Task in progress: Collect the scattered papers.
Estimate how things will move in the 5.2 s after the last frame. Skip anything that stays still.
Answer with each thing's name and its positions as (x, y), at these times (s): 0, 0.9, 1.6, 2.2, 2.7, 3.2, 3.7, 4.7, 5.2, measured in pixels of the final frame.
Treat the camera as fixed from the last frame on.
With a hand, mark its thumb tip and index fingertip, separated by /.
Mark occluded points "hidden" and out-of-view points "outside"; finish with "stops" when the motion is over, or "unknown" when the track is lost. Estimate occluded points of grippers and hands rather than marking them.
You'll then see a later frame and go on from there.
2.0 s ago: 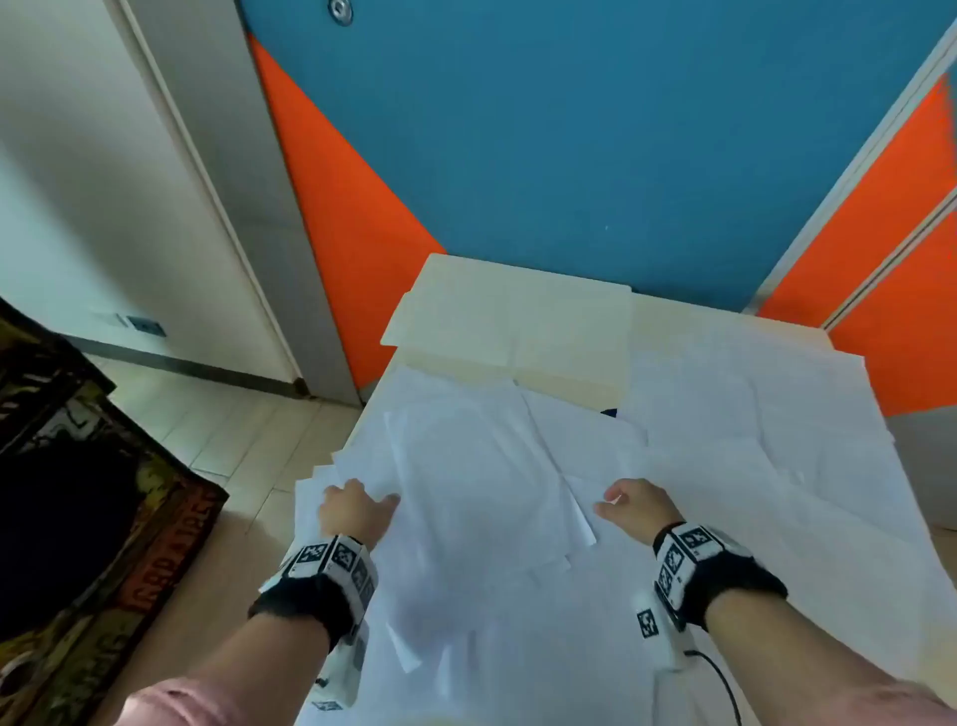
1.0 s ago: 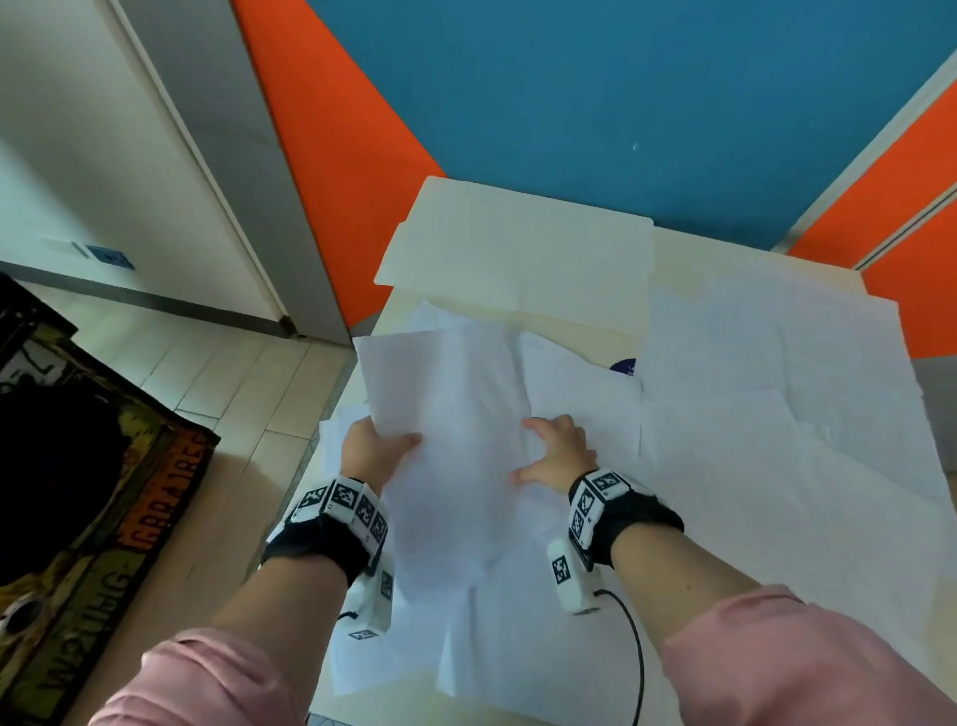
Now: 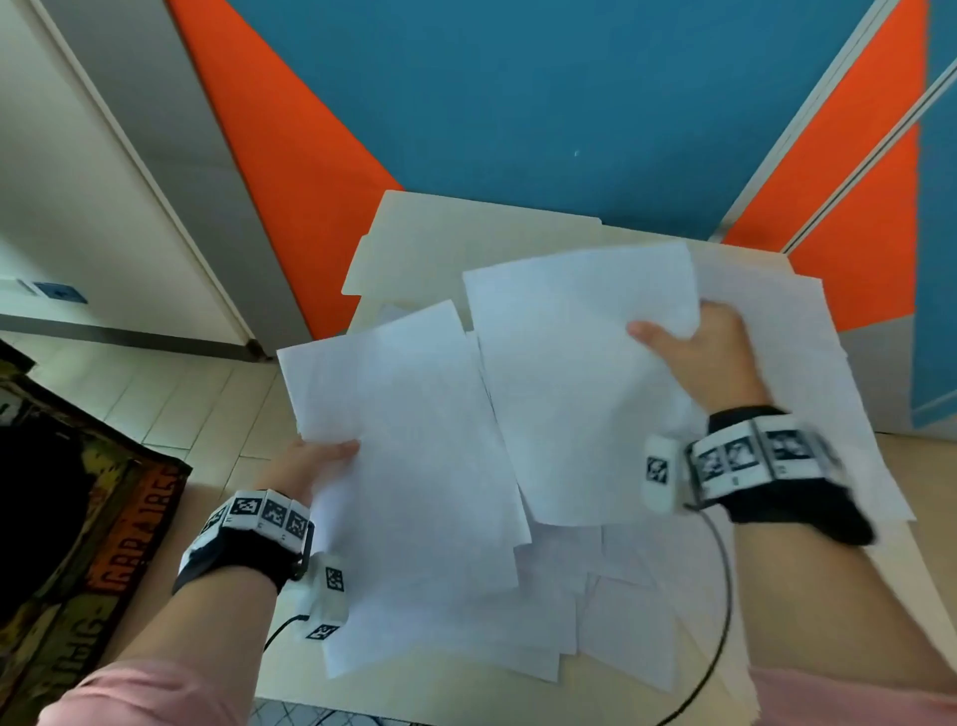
stack of white papers: (407, 457) (360, 438) (310, 442) (328, 438) (354, 474) (400, 485) (460, 474) (490, 467) (546, 468)
white paper sheet: (534, 409) (519, 447) (461, 435) (449, 423) (449, 423) (449, 423) hidden hidden hidden
few white paper sheets: (701, 477) (701, 477) (701, 477) (701, 477) (640, 543) (694, 536) (664, 477) (709, 463) (598, 432)
left hand: (357, 451)/(354, 439) (304, 434)/(290, 432) (261, 453)/(249, 441) (279, 442)/(273, 429) (308, 469)/(305, 464) (353, 478)/(347, 476) (417, 462)/(417, 456) (449, 457)/(433, 449) (530, 405)/(538, 420)
right hand: (632, 320)/(641, 306) (546, 455)/(615, 450) (538, 461)/(579, 453) (515, 414)/(543, 411) (628, 494)/(674, 481) (713, 473)/(749, 467) (706, 481)/(720, 463) (780, 424)/(781, 400) (689, 399)/(688, 390)

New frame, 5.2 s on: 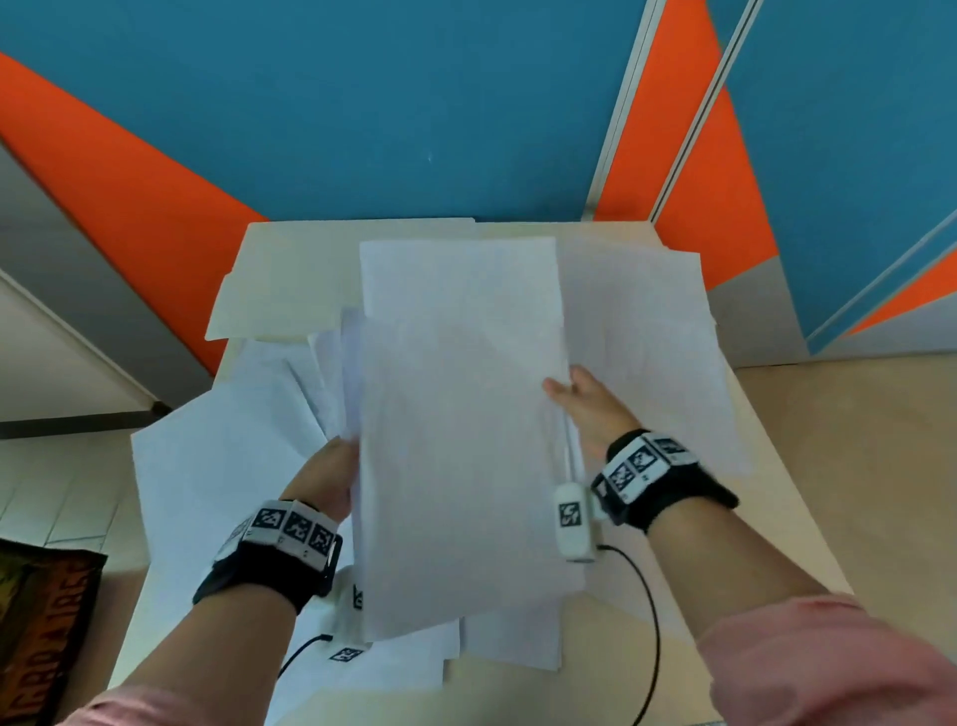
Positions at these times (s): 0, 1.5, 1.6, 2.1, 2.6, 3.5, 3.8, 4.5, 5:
stack of white papers: (419, 479) (285, 487) (271, 487) (276, 524) (305, 483) (285, 487) (184, 463) (48, 532) (66, 538)
few white paper sheets: hidden (477, 411) (450, 447) (420, 447) (490, 300) hidden hidden hidden hidden
left hand: (388, 420)/(404, 432) (238, 498)/(251, 486) (226, 500)/(236, 487) (209, 530)/(216, 519) (242, 486)/(240, 473) (234, 497)/(232, 477) (123, 490)/(143, 482) outside outside
right hand: (541, 381)/(548, 371) (514, 397)/(524, 385) (483, 428)/(508, 414) (462, 449)/(477, 435) (562, 277)/(572, 251) (313, 439)/(341, 405) (297, 390)/(286, 380) (314, 505)/(371, 450) (346, 488)/(371, 465)

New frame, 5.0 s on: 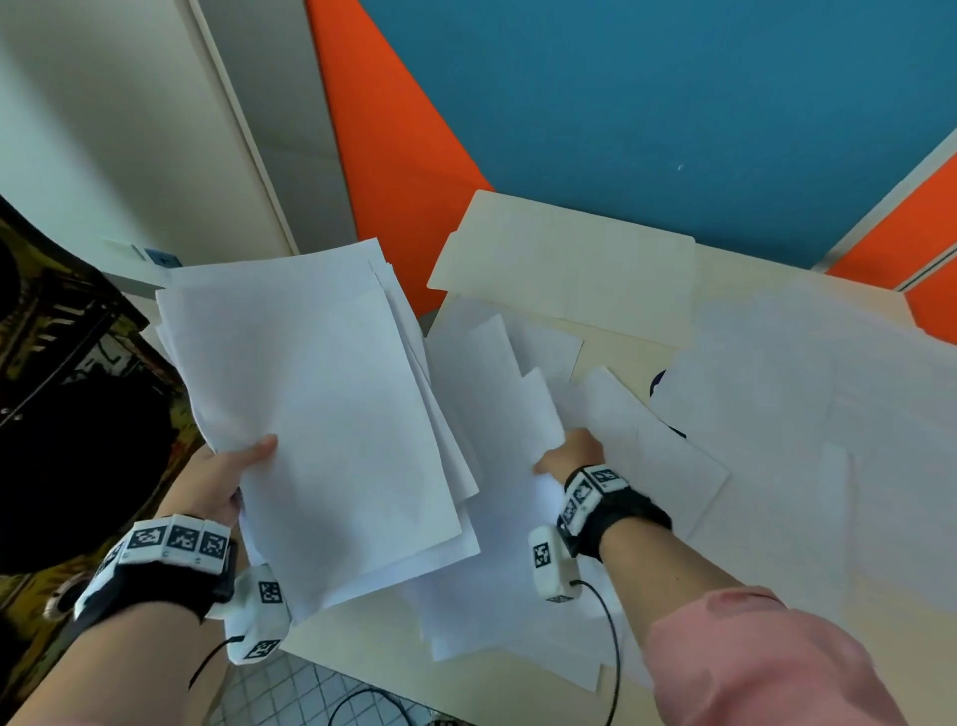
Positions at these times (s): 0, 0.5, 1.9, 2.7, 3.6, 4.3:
stack of white papers: (318, 424) (408, 417) (414, 407) (402, 410) (488, 428) (574, 469)
two white paper sheets: (493, 472) (687, 303) hidden hidden hidden hidden
few white paper sheets: (636, 472) hidden (605, 495) (586, 487) (679, 375) (586, 486)
left hand: (274, 441)/(267, 429) (363, 424)/(349, 414) (356, 421)/(356, 403) (357, 421)/(346, 413) (462, 417)/(461, 401) (502, 376)/(526, 418)
right hand: (534, 466)/(555, 452) (786, 367)/(781, 331) (617, 478)/(663, 491) (608, 505)/(652, 493) (813, 339)/(825, 292) (669, 447)/(673, 424)

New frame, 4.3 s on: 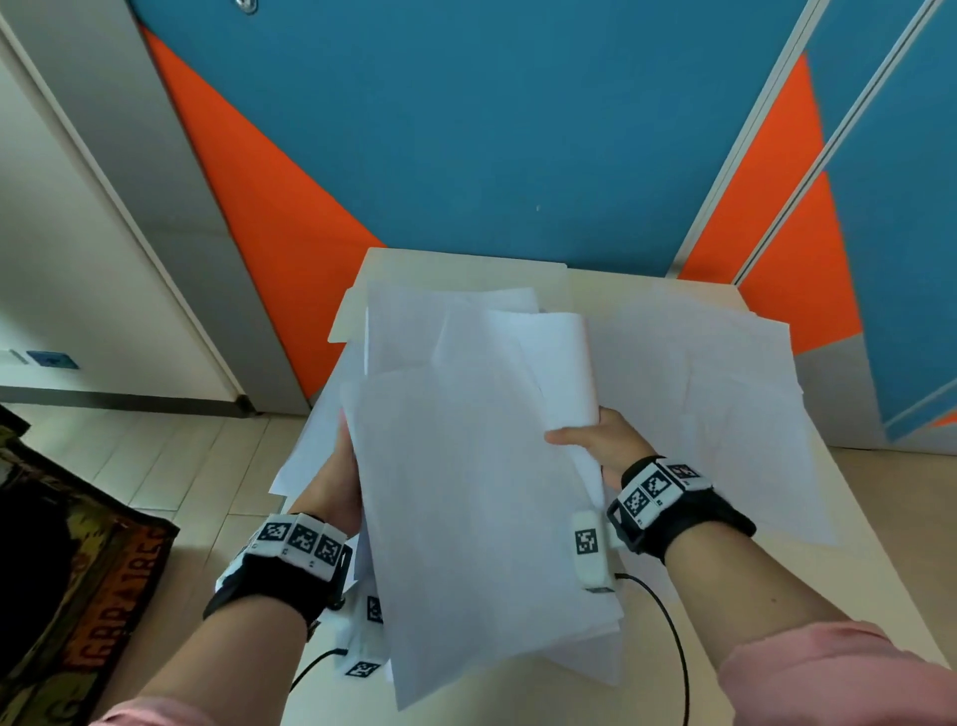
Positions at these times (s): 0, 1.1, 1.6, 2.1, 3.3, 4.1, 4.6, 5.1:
stack of white papers: (464, 479) (490, 447) (510, 433) (497, 438) (493, 421) (483, 407) (474, 409) (453, 415)
few white paper sheets: (629, 431) (629, 431) (633, 410) (630, 388) (793, 419) (644, 399) (622, 398) (615, 404)
left hand: (381, 407)/(414, 441) (443, 423)/(432, 417) (466, 413)/(466, 405) (452, 419)/(448, 411) (452, 411)/(450, 406) (448, 397)/(445, 393) (437, 396)/(432, 392) (417, 405)/(415, 400)
right hand: (541, 442)/(547, 423) (662, 451)/(655, 457) (648, 442)/(699, 448) (646, 431)/(644, 440) (793, 360)/(795, 354) (694, 341)/(692, 362) (642, 405)/(700, 410) (658, 414)/(665, 411)

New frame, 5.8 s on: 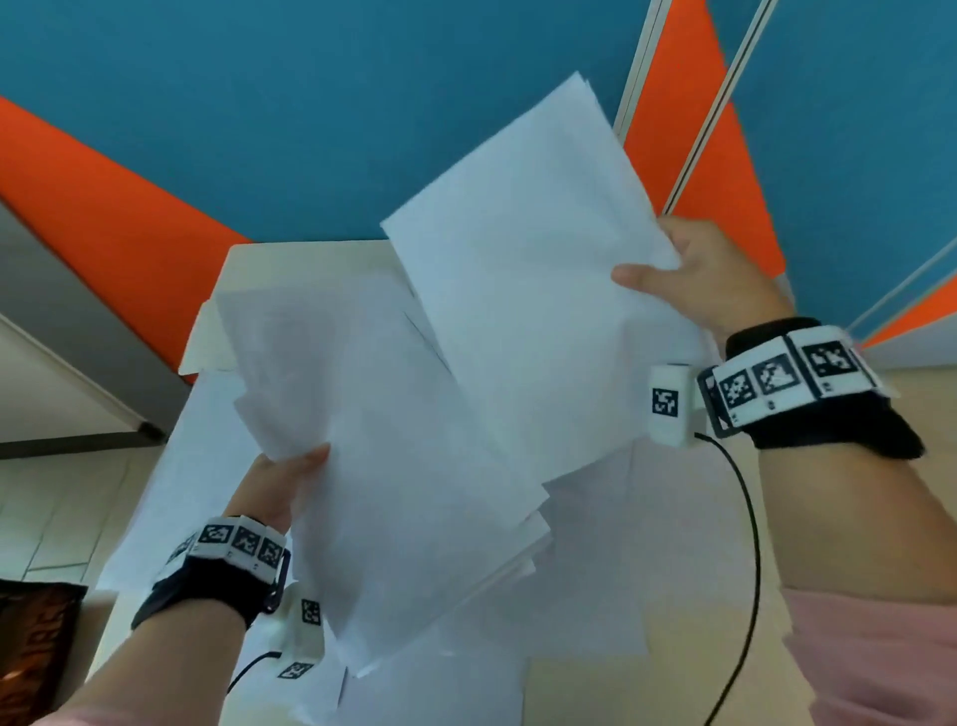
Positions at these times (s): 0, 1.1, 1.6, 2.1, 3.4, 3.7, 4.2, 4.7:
stack of white papers: (389, 464) (421, 434) (394, 441) (387, 449) (417, 463) (395, 454) (360, 461) (376, 451)
few white paper sheets: hidden (596, 379) (582, 383) (554, 390) (585, 378) (564, 391) (548, 385) (561, 314)
left hand: (326, 448)/(327, 441) (365, 441)/(367, 430) (342, 450)/(349, 437) (339, 460)/(347, 446) (374, 469)/(370, 460) (344, 464)/(354, 454) (307, 470)/(317, 457) (327, 457)/(330, 448)
right hand: (604, 268)/(597, 241) (600, 414)/(581, 342) (590, 416)/(561, 354) (601, 336)/(581, 330) (507, 371)/(503, 397) (575, 417)/(641, 411) (598, 388)/(596, 375) (654, 326)/(642, 295)

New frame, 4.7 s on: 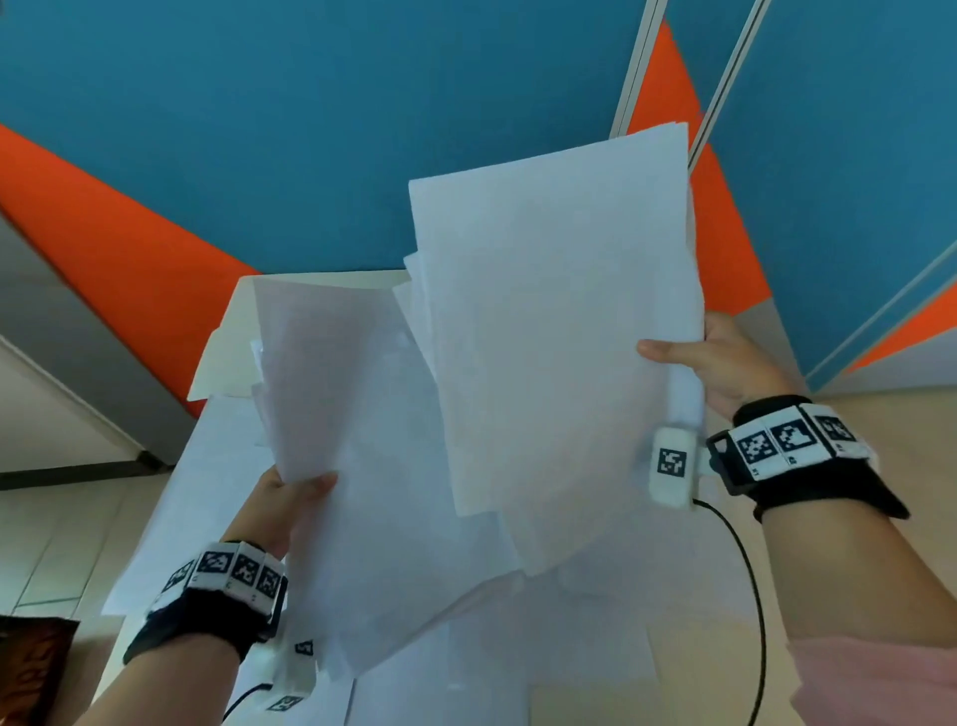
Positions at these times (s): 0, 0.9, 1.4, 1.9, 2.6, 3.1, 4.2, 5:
stack of white papers: (381, 472) (452, 469) (439, 463) (418, 454) (423, 471) (414, 503) (241, 477) (255, 487)
few white paper sheets: (680, 561) (680, 561) (610, 463) (639, 402) (440, 420) hidden hidden hidden
few white paper sheets: (553, 636) (553, 636) (553, 636) (553, 636) (553, 636) (553, 636) (491, 552) (516, 535)
left hand: (334, 477)/(337, 468) (398, 482)/(402, 473) (398, 472)/(402, 463) (374, 470)/(372, 465) (393, 488)/(388, 475) (368, 491)/(368, 478) (191, 507)/(195, 492) (202, 513)/(212, 498)
right hand: (641, 346)/(631, 319) (550, 422)/(535, 424) (637, 474)/(705, 469) (680, 392)/(684, 362) (525, 440)/(523, 411) (474, 438)/(481, 414) (538, 551)/(574, 548) (600, 509)/(587, 475)

